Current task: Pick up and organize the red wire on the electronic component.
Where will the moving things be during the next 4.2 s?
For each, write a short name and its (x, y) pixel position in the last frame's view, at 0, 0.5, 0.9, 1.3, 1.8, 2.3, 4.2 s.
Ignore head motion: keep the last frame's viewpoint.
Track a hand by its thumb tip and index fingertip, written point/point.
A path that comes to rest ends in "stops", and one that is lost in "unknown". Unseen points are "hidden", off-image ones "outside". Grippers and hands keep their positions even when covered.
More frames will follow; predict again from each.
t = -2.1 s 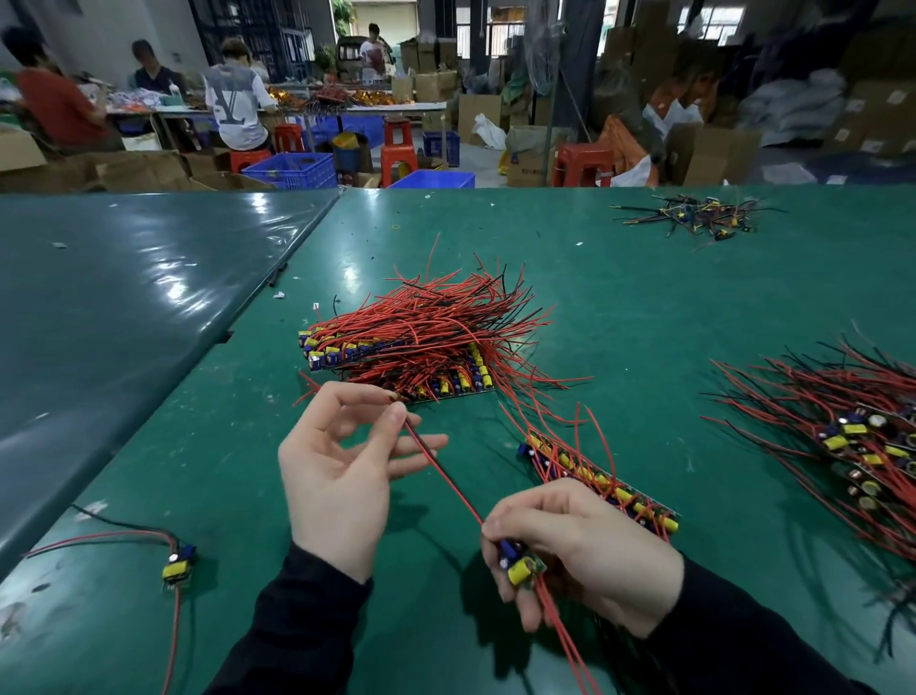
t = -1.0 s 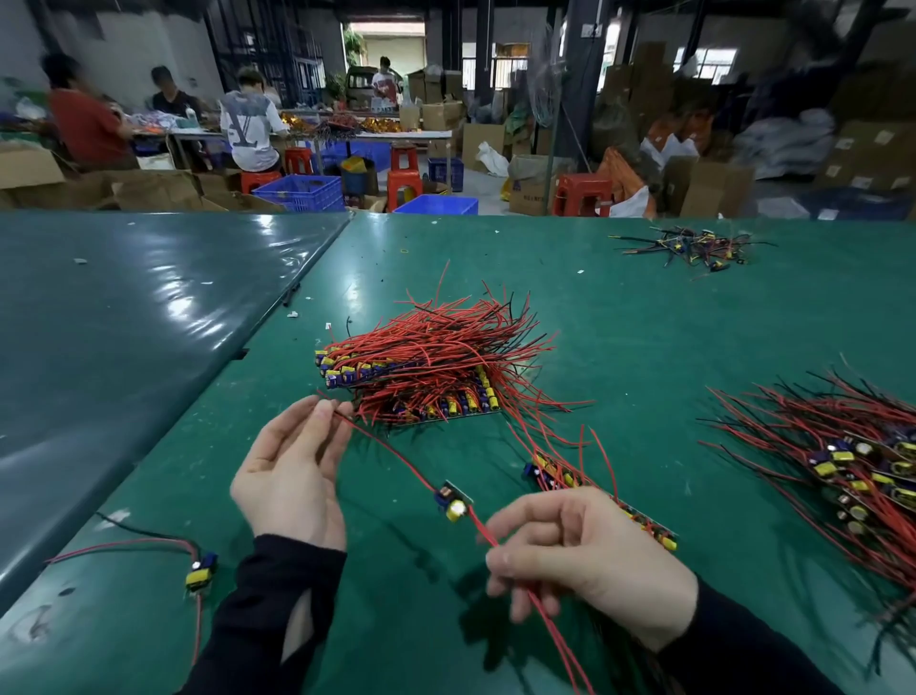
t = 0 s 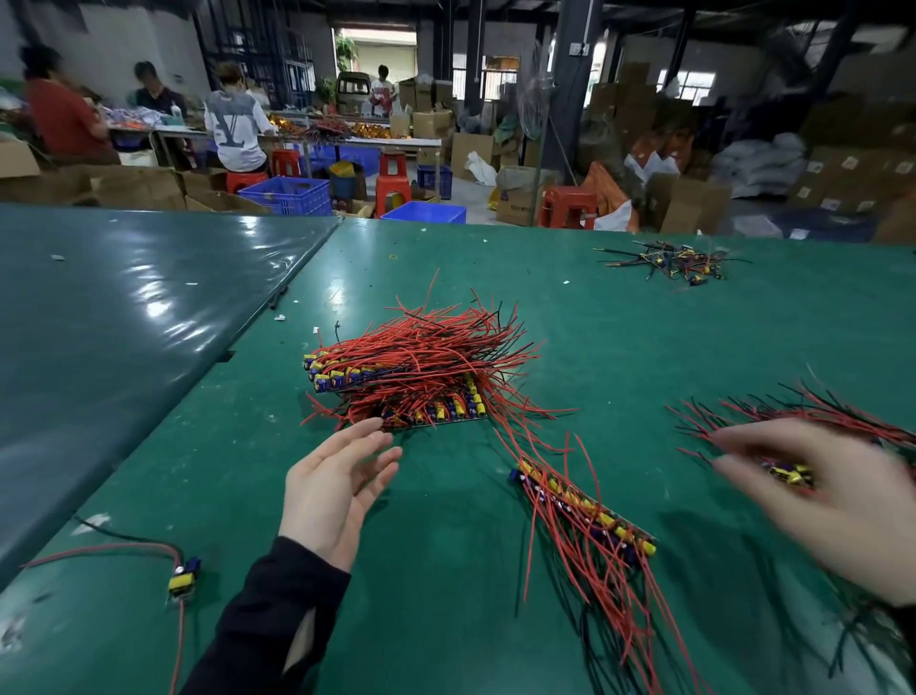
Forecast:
strip of joined circuit boards with red wires: (584, 512) (516, 503) (523, 516) (530, 529) (529, 541) (556, 522) (615, 507)
small yellow and blue circuit board with red and black wires: hidden (468, 492) (474, 503) (483, 521) (487, 536) (461, 490) (504, 536)

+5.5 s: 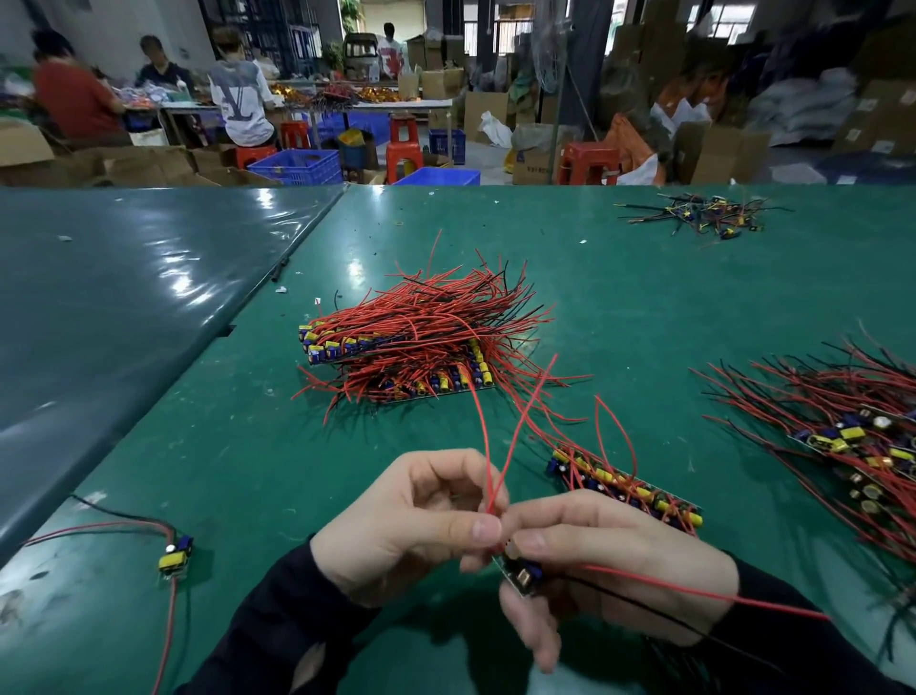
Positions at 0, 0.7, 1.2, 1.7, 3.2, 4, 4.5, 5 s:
small yellow and blue circuit board with red and black wires: (520, 569) (524, 520) (518, 525) (521, 530) (529, 530) (517, 545) (509, 569) (508, 572)
left hand: (510, 537)/(507, 511) (526, 495)/(496, 474) (508, 479)/(501, 495) (526, 506)/(512, 461) (487, 460)/(491, 436) (447, 426)/(453, 403) (418, 418)/(423, 404) (403, 403)/(410, 393)
right hand: (499, 534)/(457, 562) (510, 494)/(478, 519) (510, 501)/(483, 520) (507, 498)/(484, 532) (505, 497)/(514, 537) (487, 511)/(501, 551) (477, 534)/(492, 576) (474, 540)/(485, 583)

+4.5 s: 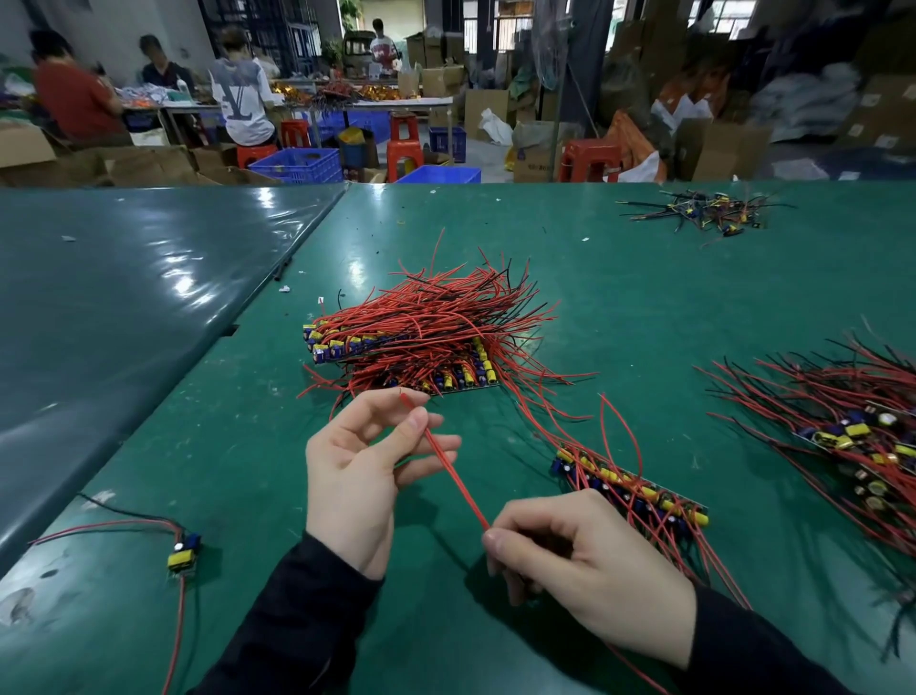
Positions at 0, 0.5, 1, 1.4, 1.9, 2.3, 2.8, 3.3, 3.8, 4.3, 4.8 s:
small yellow and blue circuit board with red and black wires: (515, 563) (514, 566) (546, 546) (538, 528) (521, 513) (512, 520) (537, 522) (541, 511) (522, 544) (520, 563) (621, 407)
left hand: (423, 414)/(428, 401) (408, 400)/(415, 390) (429, 411)/(421, 402) (509, 485)/(520, 455) (513, 484)/(511, 478) (479, 467)/(488, 449) (515, 514)/(526, 494) (528, 495)/(523, 488) (473, 458)/(474, 447) (422, 408)/(426, 396) (440, 431)/(463, 422)
right hand: (483, 529)/(498, 570) (480, 535)/(492, 577) (512, 511)/(523, 558) (505, 479)/(503, 527) (497, 523)/(483, 518) (489, 529)/(473, 523) (501, 506)/(509, 532) (518, 491)/(516, 518) (496, 515)/(495, 545) (485, 536)/(481, 565) (627, 388)/(607, 371)

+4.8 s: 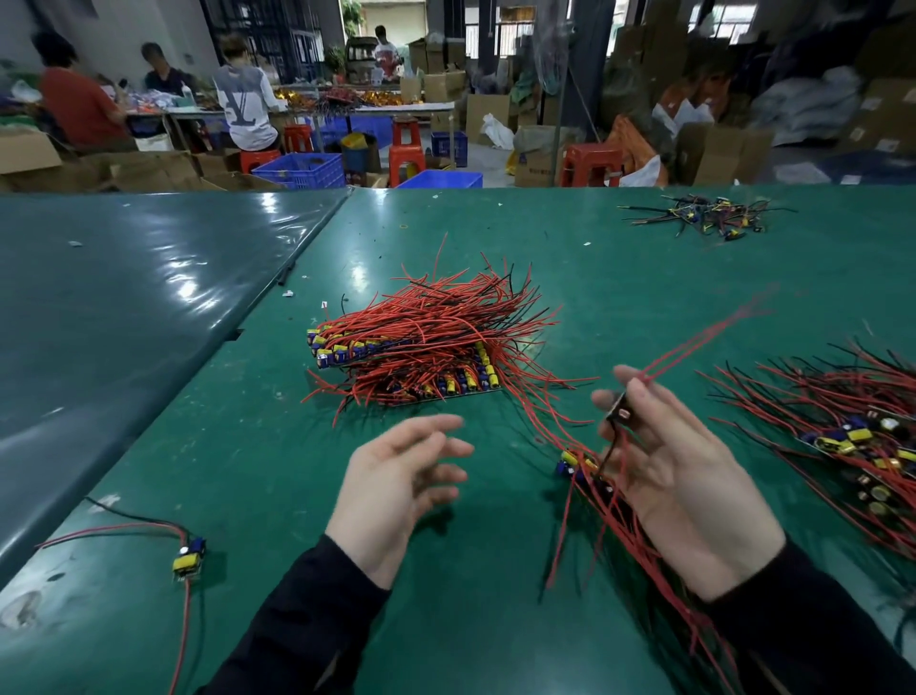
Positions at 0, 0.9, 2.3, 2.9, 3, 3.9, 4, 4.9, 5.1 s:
small yellow and blue circuit board with red and black wires: (624, 413) (544, 450) (528, 488) (531, 520) (530, 519) (532, 531) (538, 535) (532, 554) (528, 564)
left hand: (444, 436)/(467, 427) (514, 492)/(533, 442) (511, 456)/(541, 474) (515, 479)/(531, 471) (514, 477)/(529, 466) (523, 488)/(515, 488) (529, 492)/(527, 488) (511, 462)/(516, 477) (514, 471)/(524, 478)
right hand: (630, 394)/(610, 377) (531, 483)/(544, 452) (509, 492)/(513, 518) (506, 503)/(509, 531) (508, 500)/(499, 510) (505, 509)/(509, 533) (513, 516)/(508, 534) (509, 511)/(538, 556) (504, 518)/(539, 566)

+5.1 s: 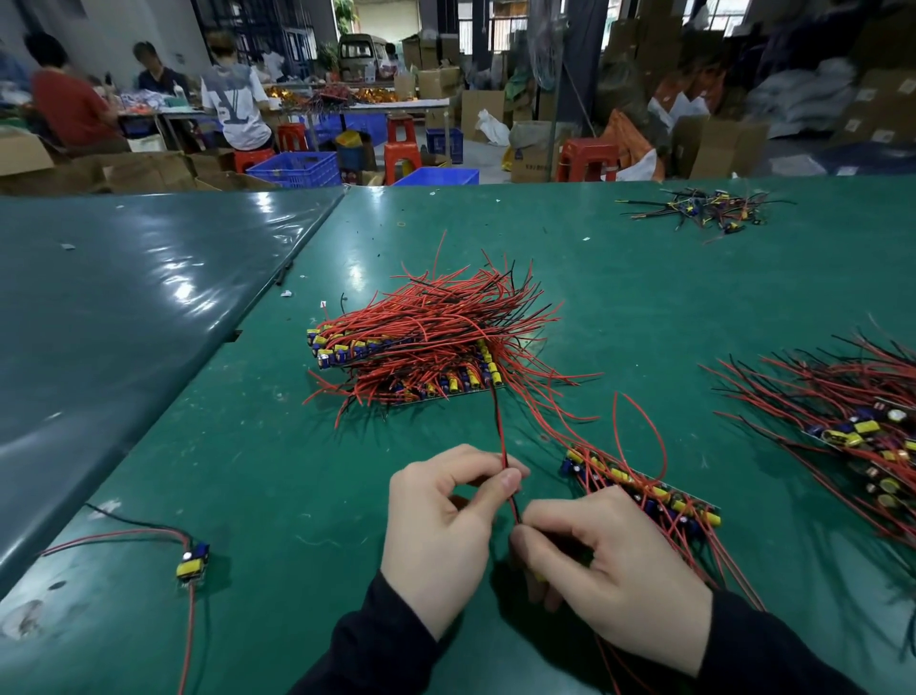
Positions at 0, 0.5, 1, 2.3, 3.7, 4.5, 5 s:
small yellow and blue circuit board with red and black wires: (538, 565) (546, 565) (536, 589) (542, 598) (540, 567) (543, 578) (551, 538)
left hand: (521, 470)/(532, 477) (498, 456)/(507, 451) (484, 455)/(491, 443) (460, 431)/(477, 423) (421, 416)/(439, 404) (426, 421)/(428, 396) (411, 417)/(410, 415)
right hand: (512, 518)/(549, 567) (512, 517)/(522, 569) (501, 543)/(515, 596) (494, 554)/(508, 608) (500, 525)/(472, 545) (494, 536)/(508, 592) (515, 495)/(516, 547)

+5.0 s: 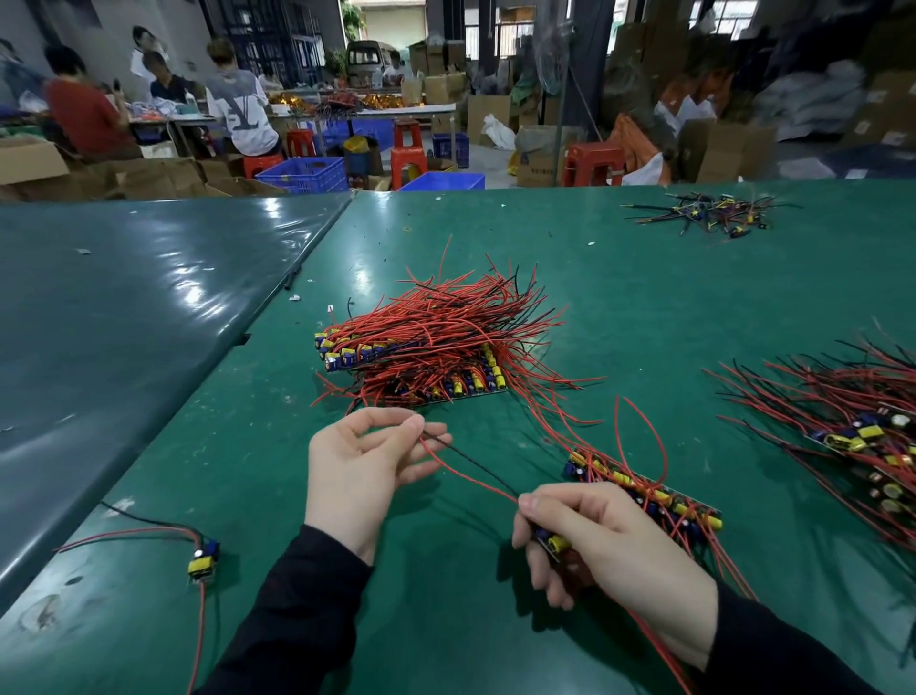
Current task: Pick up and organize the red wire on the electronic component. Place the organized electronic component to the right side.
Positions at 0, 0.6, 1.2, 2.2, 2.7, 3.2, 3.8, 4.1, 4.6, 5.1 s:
strip of joined circuit boards with red wires: (644, 489) (644, 489) (644, 489) (644, 489) (644, 489) (644, 489) (569, 473) (582, 486) (575, 497) (580, 513)
small yellow and blue circuit board with red and black wires: (552, 539) (565, 510) (549, 570) (470, 513) hidden hidden hidden hidden hidden hidden
small yellow and blue circuit board with red and black wires: hidden hidden hidden (580, 460) (580, 460) (580, 460) (539, 467) (542, 480) (520, 484) (512, 490)
left hand: (416, 419)/(416, 417) (415, 414)/(405, 392) (442, 421)/(464, 421) (368, 399)/(367, 380) unknown
right hand: (517, 496)/(518, 546) (537, 468)/(530, 513) (494, 522)/(508, 581) (535, 605)/(535, 618) unknown

